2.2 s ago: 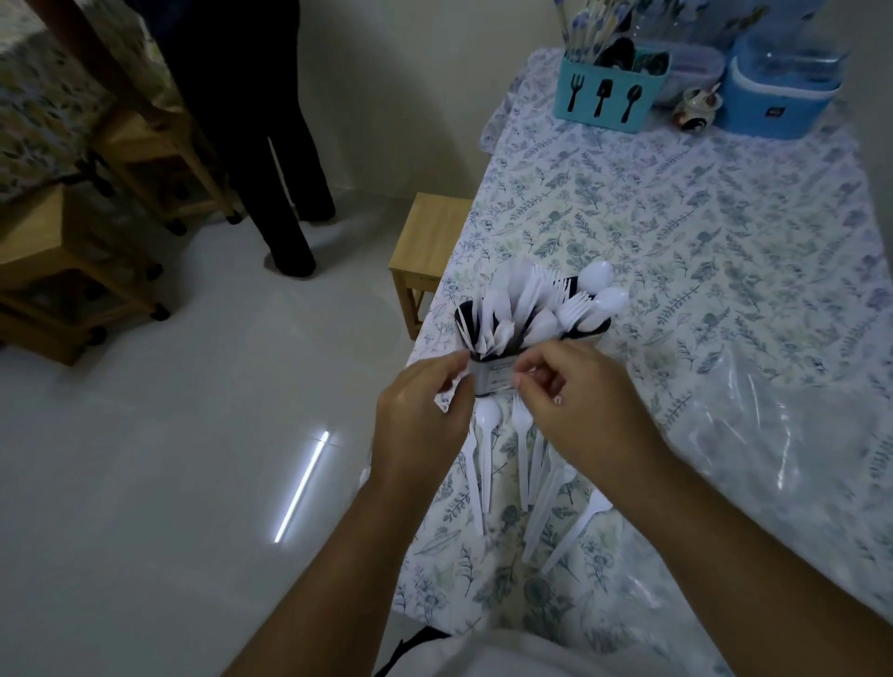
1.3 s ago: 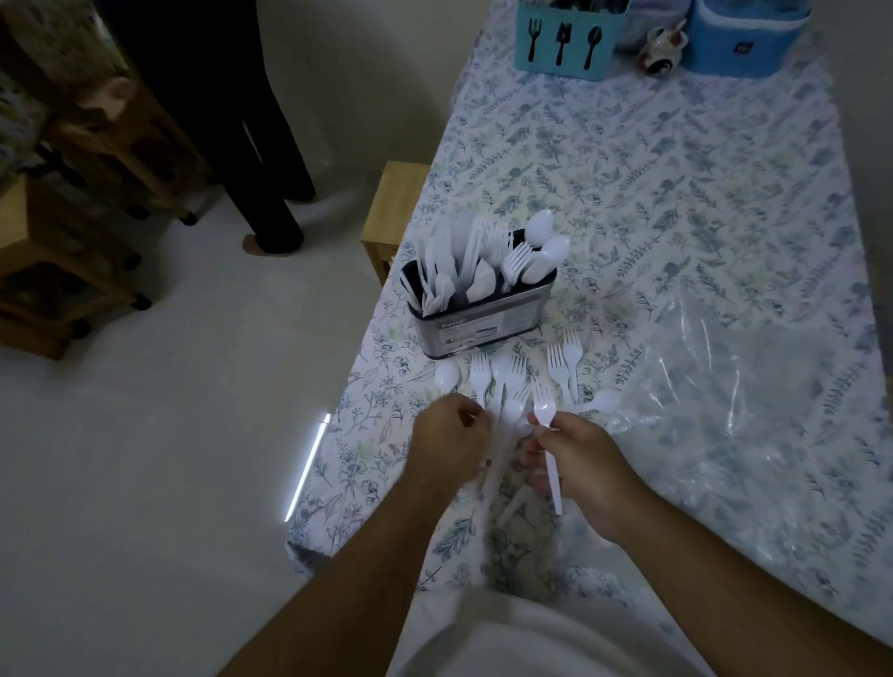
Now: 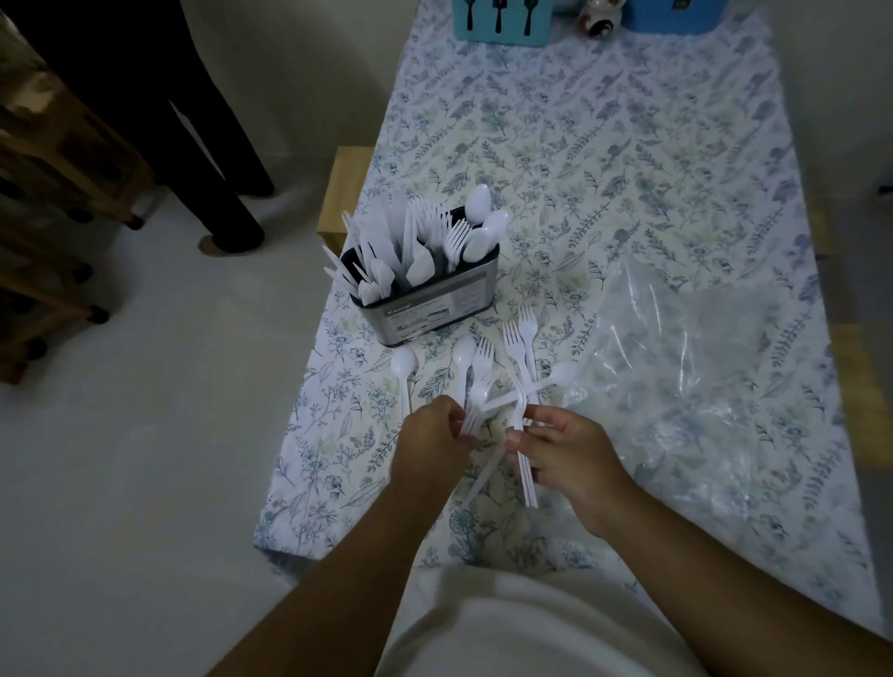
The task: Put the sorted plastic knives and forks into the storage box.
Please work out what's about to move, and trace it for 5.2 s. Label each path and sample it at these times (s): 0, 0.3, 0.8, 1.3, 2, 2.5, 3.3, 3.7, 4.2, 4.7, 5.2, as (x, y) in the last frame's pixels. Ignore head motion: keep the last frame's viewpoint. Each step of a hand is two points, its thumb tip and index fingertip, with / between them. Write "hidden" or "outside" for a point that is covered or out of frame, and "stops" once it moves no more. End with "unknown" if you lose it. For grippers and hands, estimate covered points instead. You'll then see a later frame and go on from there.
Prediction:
bunch of white plastic forks: (522, 444) (522, 440) (538, 456) (544, 474) (542, 439) (539, 408) (577, 400) (574, 390) (574, 377) (591, 375) (534, 353)
left hand: (475, 439)/(465, 419) (480, 419)/(485, 406) (499, 446)/(508, 431) (519, 462)/(522, 437) (476, 368)/(467, 363) (520, 362)/(512, 365) (515, 350)/(509, 341) (523, 348)/(516, 335) (542, 353)/(561, 351) (561, 338)/(558, 354) (542, 366)/(545, 373)
right hand: (507, 434)/(517, 407) (513, 422)/(510, 408) (528, 445)/(525, 428) (526, 455)/(531, 438) (531, 435)/(533, 422) (530, 407)/(531, 395) (565, 402)/(569, 384) (563, 388)/(566, 371) (564, 378)/(565, 362) (579, 379)/(585, 361) (537, 391)/(528, 371)

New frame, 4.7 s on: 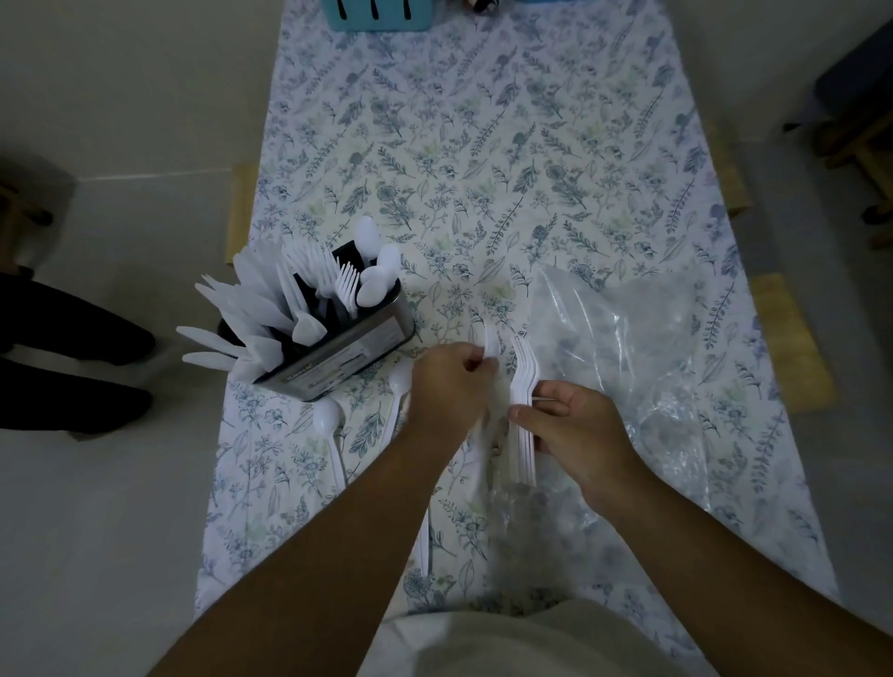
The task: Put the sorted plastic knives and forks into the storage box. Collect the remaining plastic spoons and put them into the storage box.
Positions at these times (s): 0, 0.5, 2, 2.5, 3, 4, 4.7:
bunch of white plastic forks: (523, 408) (459, 391) (316, 243) (330, 269) (326, 281) stops
white plastic spoon: (332, 440) (332, 440) (332, 440) (332, 440) (383, 449) (490, 468) (490, 470)
white plastic spoon: (424, 537) (424, 537) (424, 537) (424, 537) (424, 537) (409, 501) (487, 501)
left hand: (490, 363)/(488, 385) (468, 411)/(473, 418) (302, 269)/(281, 250) (314, 311)/(267, 228) (304, 410)/(299, 390) (416, 516)/(411, 493) (411, 461)/(407, 443)
right hand: (512, 411)/(516, 390) (468, 439)/(451, 424) (318, 277)/(288, 248) (335, 297)/(320, 226) (356, 363)/(345, 354) (468, 455)/(458, 432) (463, 437)/(454, 442)

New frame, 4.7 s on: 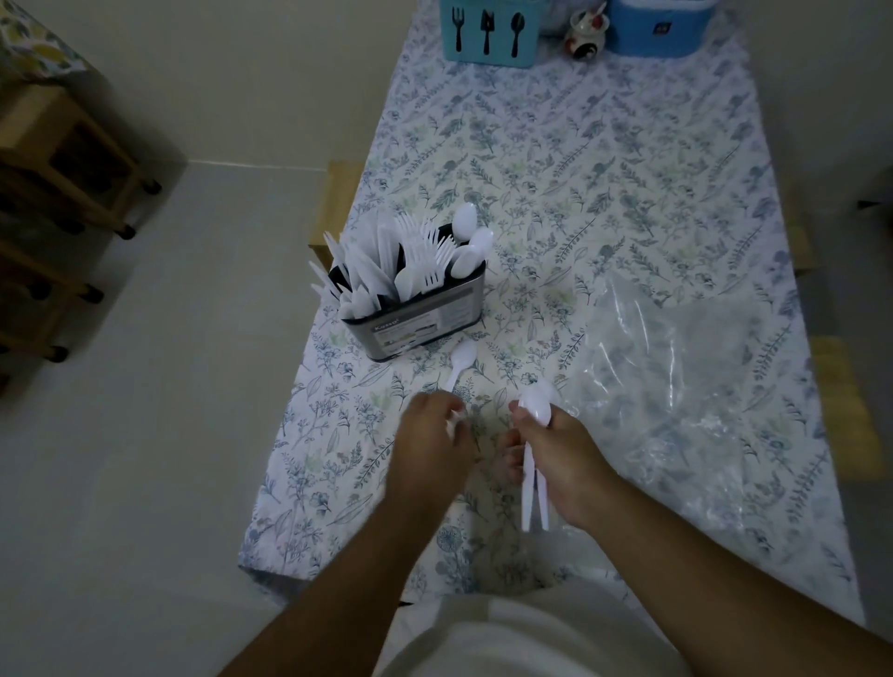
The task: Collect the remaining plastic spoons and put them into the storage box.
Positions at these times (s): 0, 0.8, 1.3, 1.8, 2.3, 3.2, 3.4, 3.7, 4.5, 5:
white plastic spoon: (532, 449) (546, 424) (542, 428) (559, 421) (611, 483) (557, 440) (541, 432) (521, 401) (469, 195) (462, 253)
left hand: (466, 421)/(465, 406) (517, 463)/(539, 444) (532, 458)/(537, 454) (546, 459)/(559, 470) (549, 428)/(547, 430) (538, 438)/(547, 443) (524, 427)/(533, 393) (518, 416)/(531, 419) (455, 189)/(461, 166) (489, 244)/(495, 226)
right hand: (515, 410)/(505, 415) (531, 413)/(515, 408) (529, 418)/(511, 417) (535, 421)/(521, 419) (592, 451)/(586, 432) (556, 422)/(518, 422) (564, 392)/(504, 400) (532, 391)/(500, 387) (474, 184)/(476, 154) (521, 259)/(518, 234)

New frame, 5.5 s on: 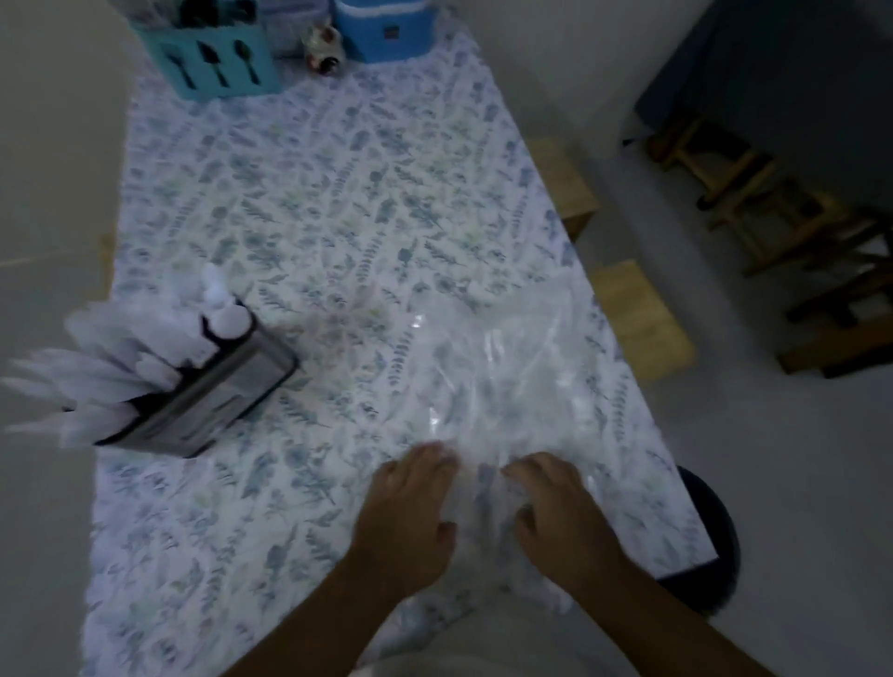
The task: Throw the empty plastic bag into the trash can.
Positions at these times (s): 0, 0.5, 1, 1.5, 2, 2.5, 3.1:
clear plastic bag: (495, 419) (506, 437) (500, 393) (517, 428) (487, 499) (588, 477) (871, 563)
left hand: (453, 511)/(454, 460) (473, 427)/(448, 339) (442, 339)/(419, 314) (398, 362)/(424, 398) (414, 431)/(405, 427) (474, 409)/(454, 374) (785, 537)/(770, 540)
right hand: (523, 512)/(503, 468) (496, 423)/(502, 341) (530, 338)/(543, 312) (615, 361)/(578, 385) (539, 441)/(547, 428) (596, 473)/(595, 433) (823, 614)/(814, 580)

